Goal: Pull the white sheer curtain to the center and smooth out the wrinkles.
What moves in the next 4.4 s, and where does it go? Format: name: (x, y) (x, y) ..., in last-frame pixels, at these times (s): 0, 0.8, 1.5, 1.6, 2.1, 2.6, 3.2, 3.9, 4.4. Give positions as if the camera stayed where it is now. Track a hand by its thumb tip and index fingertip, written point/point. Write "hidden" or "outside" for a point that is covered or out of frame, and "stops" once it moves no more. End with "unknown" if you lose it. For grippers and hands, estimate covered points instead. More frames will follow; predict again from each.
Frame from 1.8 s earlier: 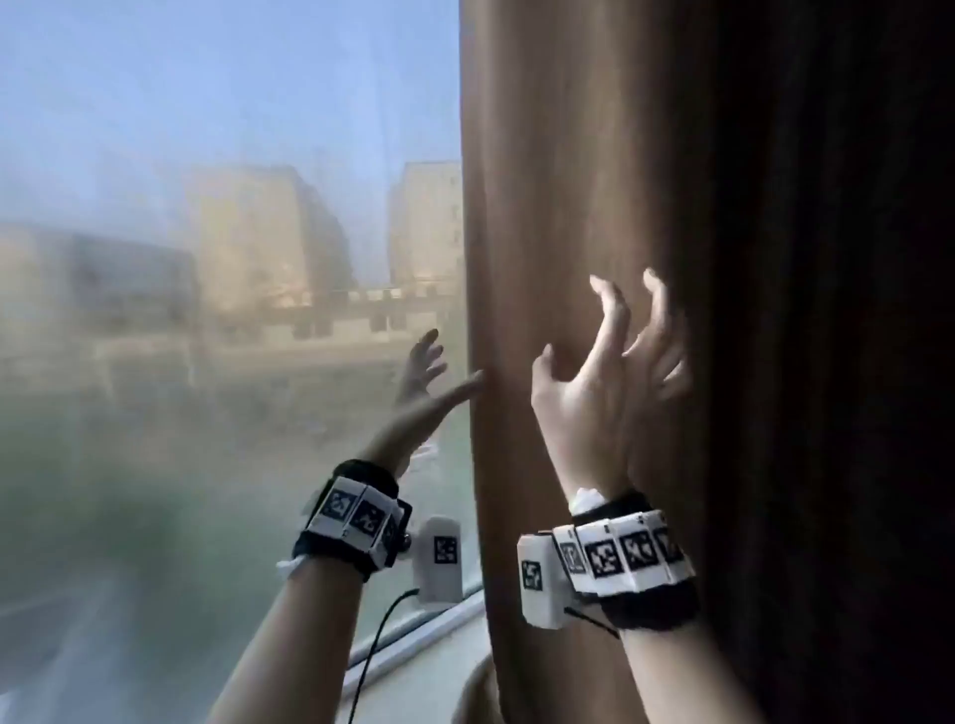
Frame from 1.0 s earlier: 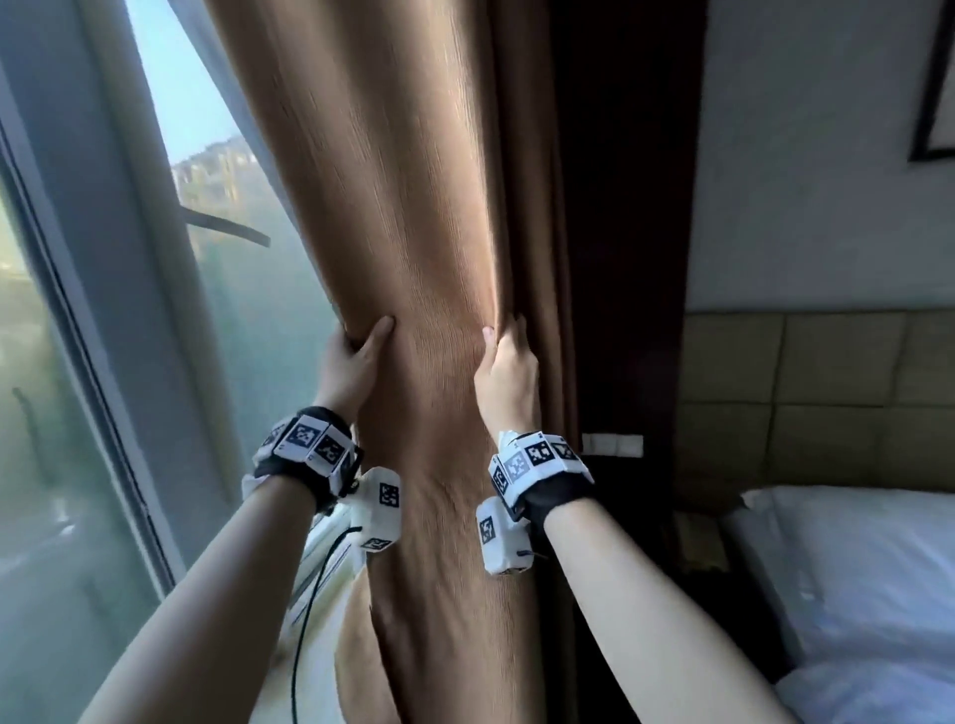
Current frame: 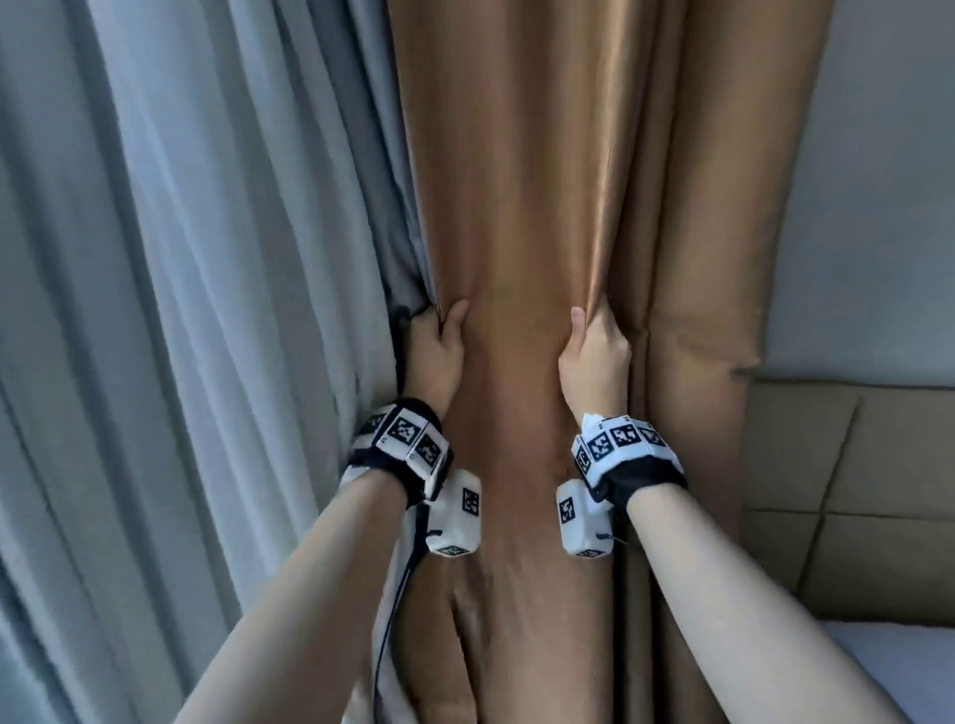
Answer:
brown curtain with grey lining: (545, 328) (488, 295) (565, 290) (553, 327) (549, 316) (600, 367) (749, 643) hidden outside
white sheer curtain: (254, 299) (254, 299) (254, 299) (254, 299) (228, 257) (255, 273) (45, 560) (361, 723) (481, 598)
left hand: (461, 298)/(461, 302) (432, 312)/(430, 325) outside/(439, 567) outside/(481, 601) (242, 619)/(275, 521) (315, 504)/(305, 515) unknown
right hand: (579, 306)/(579, 306) (519, 318)/(522, 318) (427, 653)/(439, 479) (450, 672)/(431, 498) outside/(603, 647) outside outside unknown

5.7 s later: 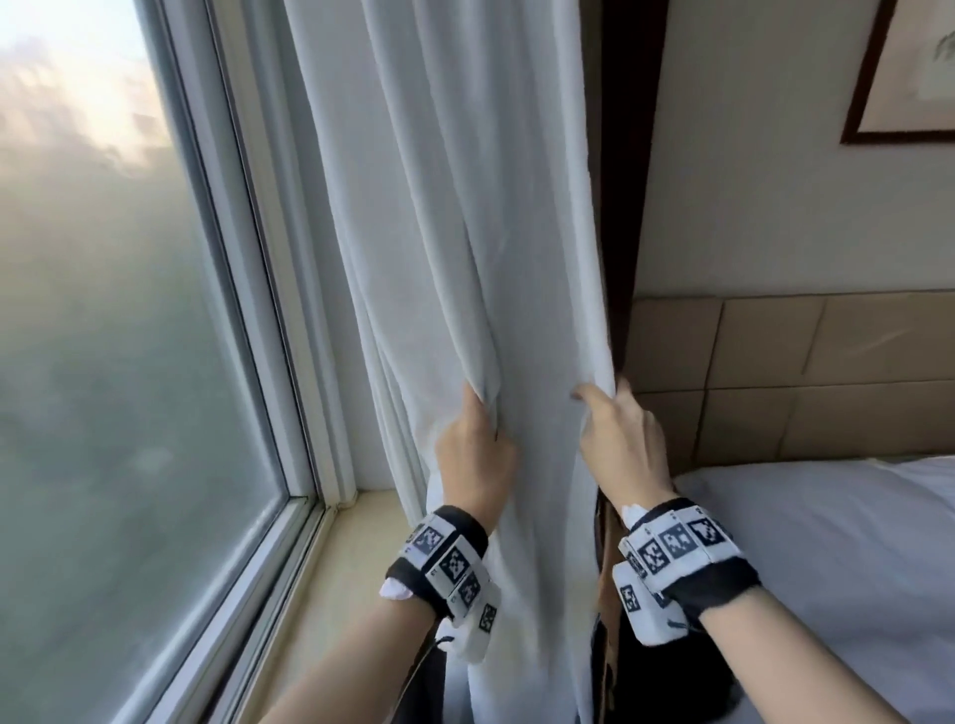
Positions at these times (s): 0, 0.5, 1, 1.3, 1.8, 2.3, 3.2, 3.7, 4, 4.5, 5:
brown curtain with grey lining: (606, 552) (604, 694) (636, 721) (641, 704) (616, 634) (616, 624) (578, 311) (614, 655) (671, 645) hidden hidden
white sheer curtain: (485, 328) (496, 361) (504, 363) (496, 393) (497, 395) (487, 413) (491, 391) (498, 411) (529, 404) (534, 405) (513, 404)
left hand: (486, 430)/(477, 379) (588, 466)/(596, 468) (442, 328)/(451, 339) (488, 342)/(507, 356) (499, 373)/(509, 375) (436, 353)/(431, 378) (542, 402)/(533, 384) (468, 381)/(471, 375) (519, 372)/(509, 360) (530, 341)/(544, 364) (532, 392)/(546, 399)
right hand: (600, 420)/(570, 391) (568, 409)/(563, 417) (599, 425)/(580, 423) (589, 421)/(576, 419) (577, 410)/(560, 400) (578, 400)/(575, 367) (526, 391)/(512, 382) (567, 380)/(572, 384) (612, 376)/(620, 376) (604, 378)/(578, 379) (584, 357)/(588, 361)

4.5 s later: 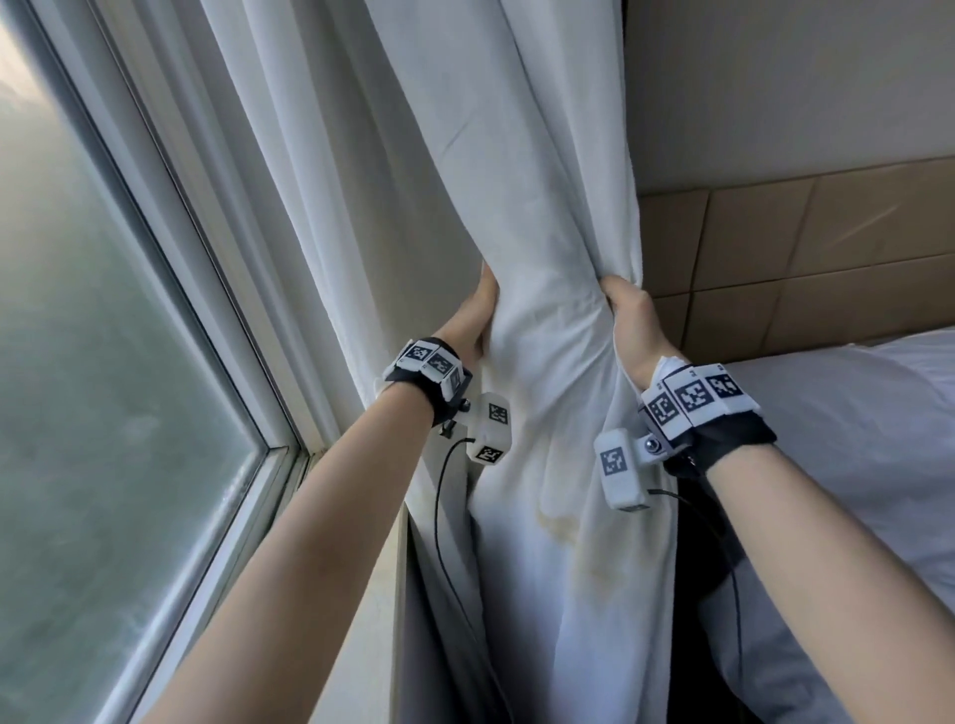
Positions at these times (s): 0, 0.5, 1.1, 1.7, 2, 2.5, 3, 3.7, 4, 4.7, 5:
white sheer curtain: (515, 321) (491, 322) (466, 324) (459, 313) (460, 321) (458, 313) (483, 312) (488, 319) (463, 306) (488, 312) (495, 317)
left hand: (503, 248)/(522, 274) (511, 306)/(528, 312) (429, 295)/(432, 332) (418, 322)/(423, 339) (424, 358)/(427, 334) (544, 365)/(543, 351) (469, 284)/(472, 294) (471, 299)/(476, 313) (455, 329)/(459, 354) (624, 404)/(608, 344) (453, 304)/(451, 302)
right hand: (591, 279)/(562, 284) (566, 260)/(571, 265) (543, 269)/(549, 298) (540, 292)/(544, 285) (536, 298)/(539, 290) (489, 279)/(507, 300) (545, 315)/(559, 308) (566, 302)/(567, 292) (541, 307)/(549, 300) (555, 322)/(575, 306) (583, 321)/(601, 313)

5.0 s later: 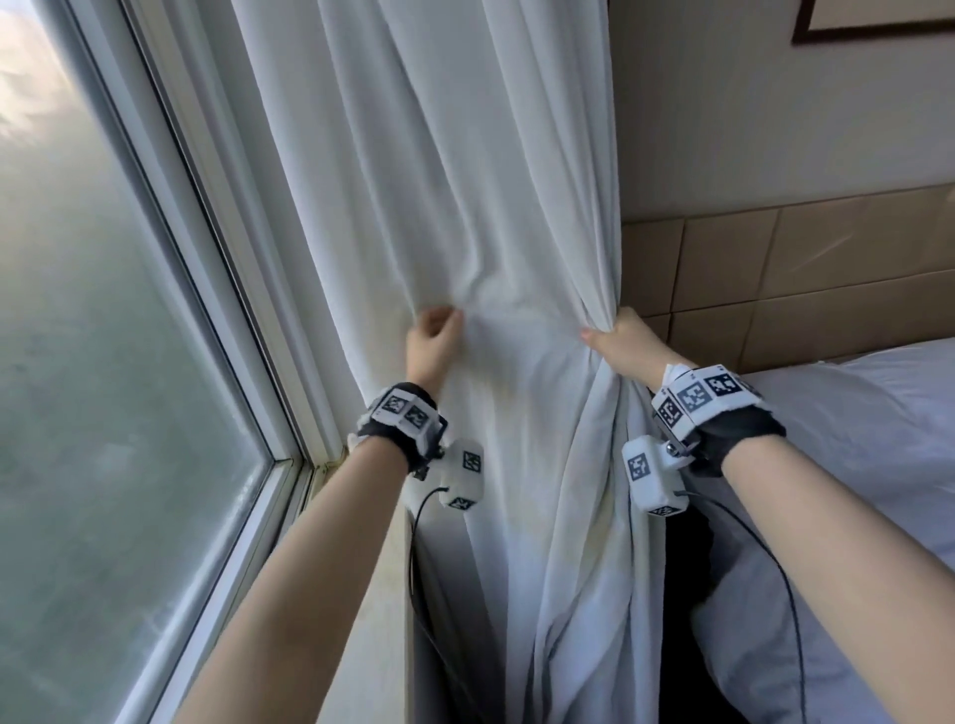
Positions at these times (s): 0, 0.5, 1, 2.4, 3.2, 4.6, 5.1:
white sheer curtain: (500, 328) (515, 304) (530, 304) (512, 320) (530, 329) (495, 310) (520, 319)
left hand: (461, 317)/(457, 315) (499, 294)/(502, 301) (528, 317)/(531, 314) (590, 348)/(592, 352) (490, 300)/(521, 323) (540, 333)/(537, 347) (595, 347)/(596, 349)
right hand: (581, 330)/(596, 324) (577, 342)/(584, 328) (575, 351)/(579, 339) (568, 379)/(549, 351) (578, 361)/(581, 338) (570, 356)/(574, 327) (554, 365)/(581, 319)

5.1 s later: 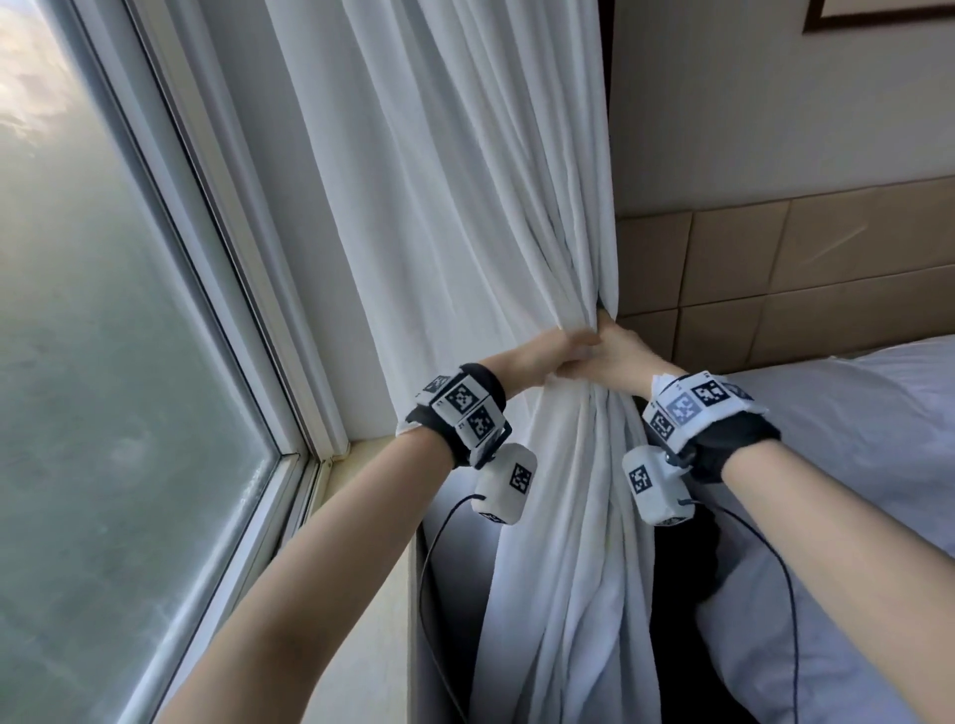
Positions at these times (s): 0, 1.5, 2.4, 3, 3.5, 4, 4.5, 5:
white sheer curtain: (522, 313) (508, 335) (499, 315) (498, 335) (491, 341) (503, 329) (497, 334) (496, 313)
left hand: (597, 341)/(598, 344) (466, 319)/(469, 321) (541, 347)/(539, 353) (525, 402)/(555, 371) (429, 300)/(436, 324) (477, 329)/(498, 336) (422, 322)/(425, 347) (516, 348)/(512, 329)
right hand: (556, 359)/(584, 314) (566, 348)/(565, 335) (544, 349)/(552, 318) (519, 352)/(536, 338) (513, 368)/(508, 346) (511, 362)/(515, 344) (529, 350)/(536, 333) (547, 354)/(557, 336)

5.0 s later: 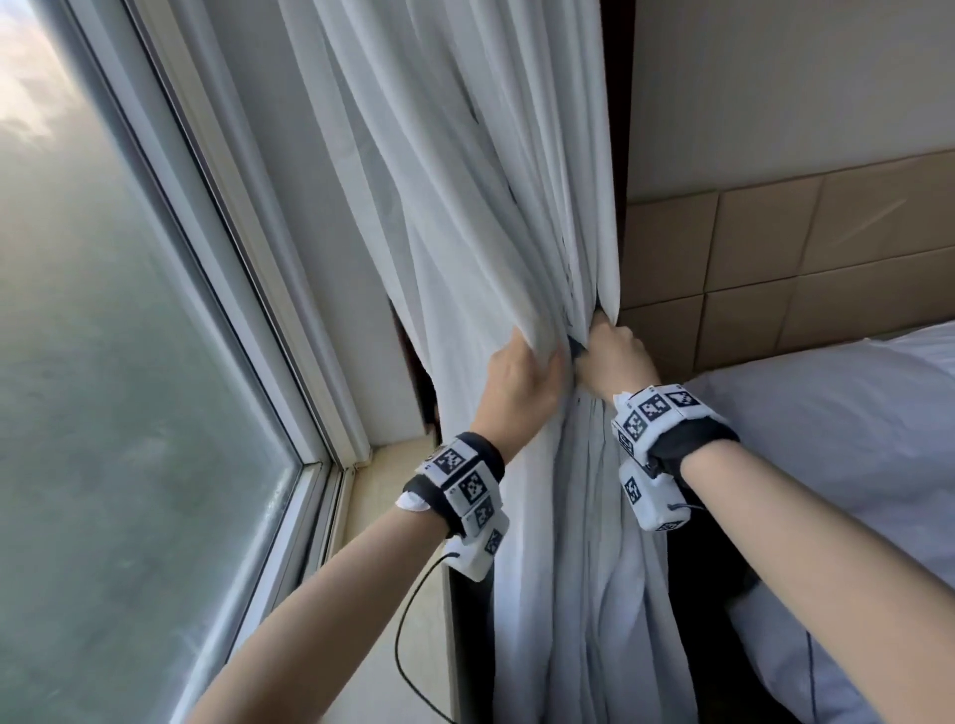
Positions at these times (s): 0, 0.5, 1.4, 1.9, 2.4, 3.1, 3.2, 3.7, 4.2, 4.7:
white sheer curtain: (530, 313) (536, 327) (553, 340) (531, 349) (526, 348) (543, 345) (545, 346) (537, 343) (558, 313) (553, 332)
left hand: (556, 352)/(550, 331) (603, 411)/(608, 383) (504, 336)/(492, 336) (449, 354)/(442, 369) (431, 336)/(435, 364) (468, 356)/(463, 378) (483, 351)/(480, 363) (455, 347)/(447, 357) (578, 376)/(576, 355) (475, 372)/(456, 362)
right hand: (586, 356)/(594, 335) (563, 355)/(569, 338) (567, 356)/(581, 330) (559, 350)/(582, 340) (568, 348)/(582, 337) (575, 351)/(588, 342) (572, 352)/(585, 343) (577, 343)/(586, 329) (561, 334)/(581, 330) (567, 361)/(578, 347)

